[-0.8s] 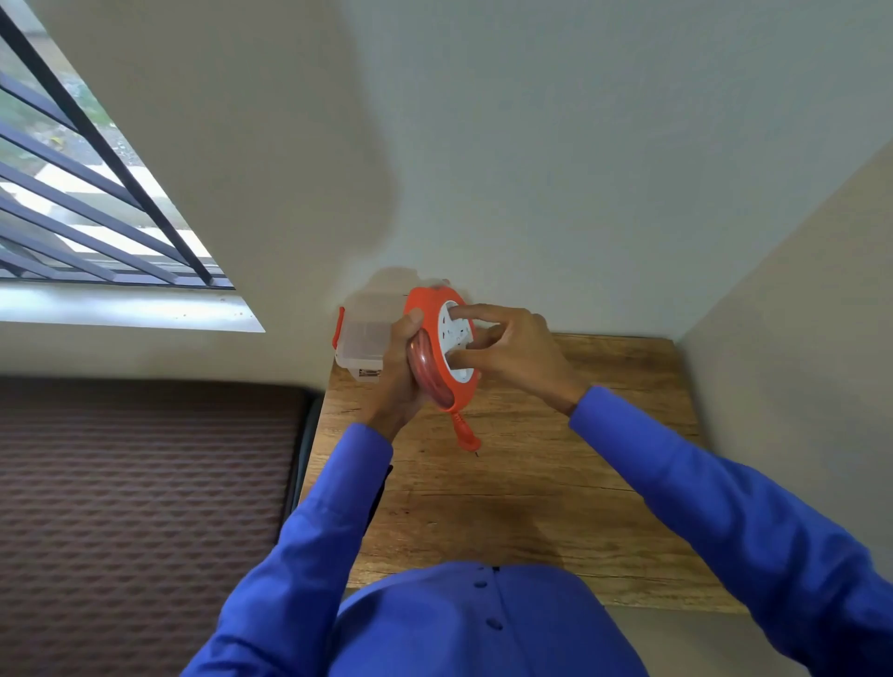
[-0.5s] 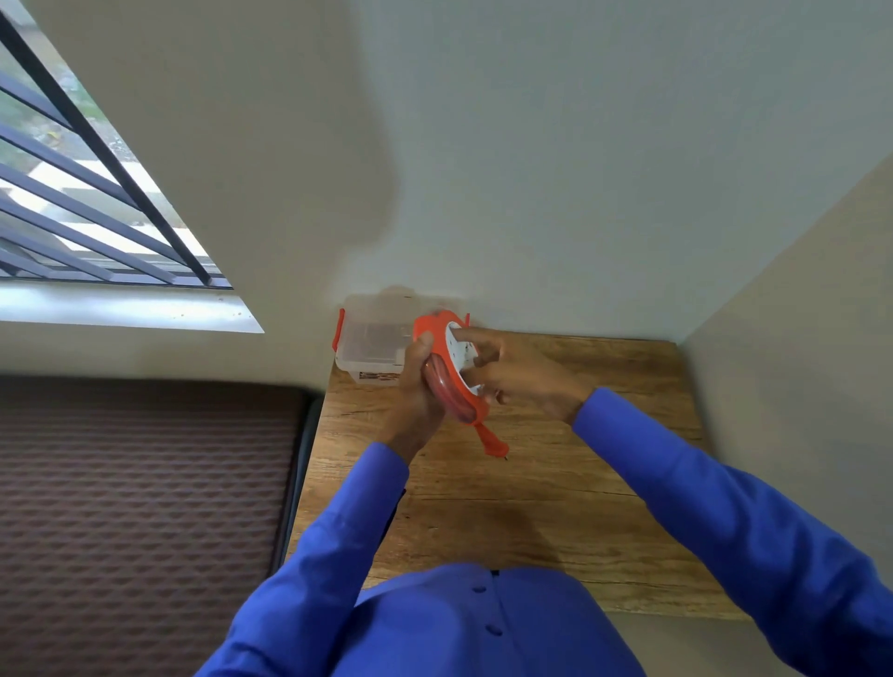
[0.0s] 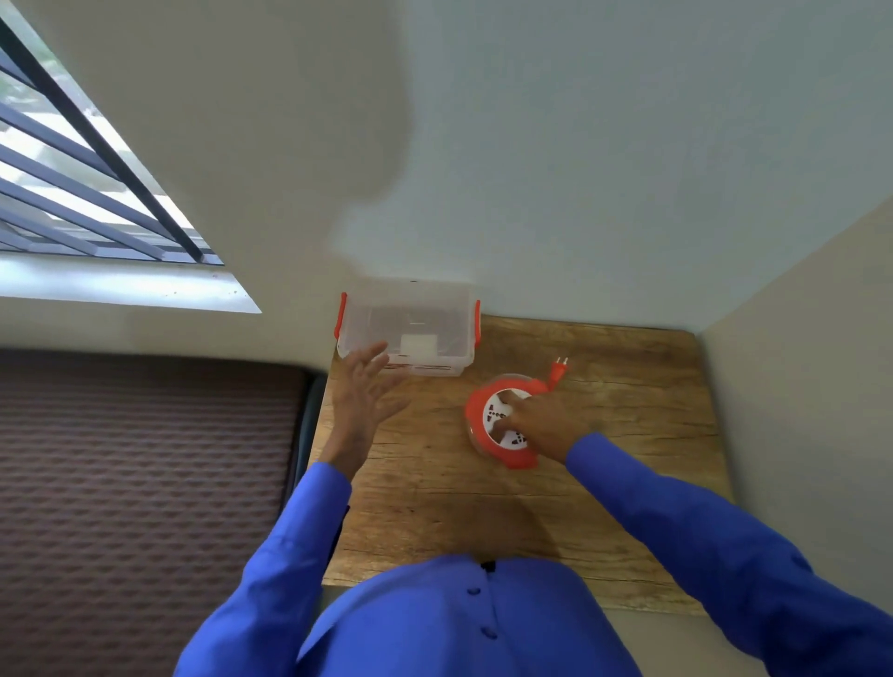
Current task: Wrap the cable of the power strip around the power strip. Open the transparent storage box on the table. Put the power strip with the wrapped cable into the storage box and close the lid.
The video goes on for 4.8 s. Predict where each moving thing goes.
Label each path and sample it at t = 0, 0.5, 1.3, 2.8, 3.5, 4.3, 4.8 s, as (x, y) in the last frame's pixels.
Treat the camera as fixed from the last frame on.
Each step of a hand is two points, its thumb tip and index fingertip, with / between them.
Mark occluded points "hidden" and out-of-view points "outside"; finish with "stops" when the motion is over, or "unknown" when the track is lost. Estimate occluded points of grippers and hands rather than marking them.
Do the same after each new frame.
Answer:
orange and white round power strip reel: (508, 420) (502, 418) (502, 418) (477, 388) (410, 337) (407, 316) (407, 316)
transparent box lid: (409, 322) (409, 322) (406, 309) (289, 314) (320, 309) (420, 317) (428, 329)
left hand: (357, 344)/(385, 342) (343, 350)/(348, 350) (331, 315)/(346, 336) (318, 365)/(322, 359) (336, 369)/(341, 360) (355, 317)/(351, 317) (368, 333)/(360, 332)
right hand: (515, 434)/(491, 425) (500, 357)/(493, 353) (475, 322)/(462, 325) (492, 397)/(504, 376) (426, 357)/(432, 345) (501, 319)/(489, 325) (492, 349)/(499, 357)

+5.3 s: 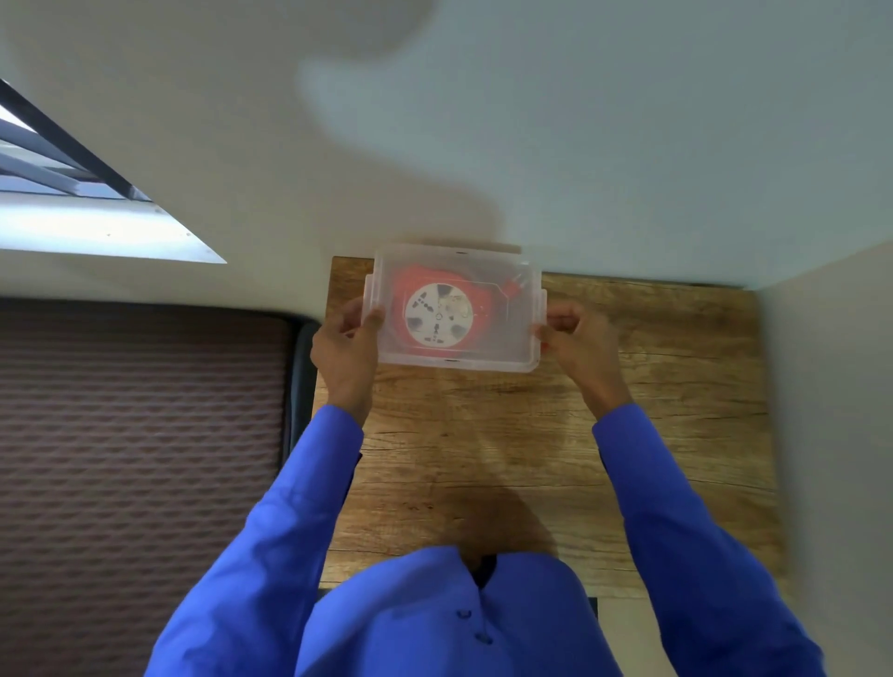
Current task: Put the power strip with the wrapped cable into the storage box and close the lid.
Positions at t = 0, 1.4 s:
transparent box lid: (455, 307) (431, 303)
transparent storage box with red latches: (455, 314) (431, 313)
left hand: (375, 308)/(367, 298) (418, 331)/(380, 294)
right hand: (538, 329)/(542, 314) (554, 302)/(573, 265)

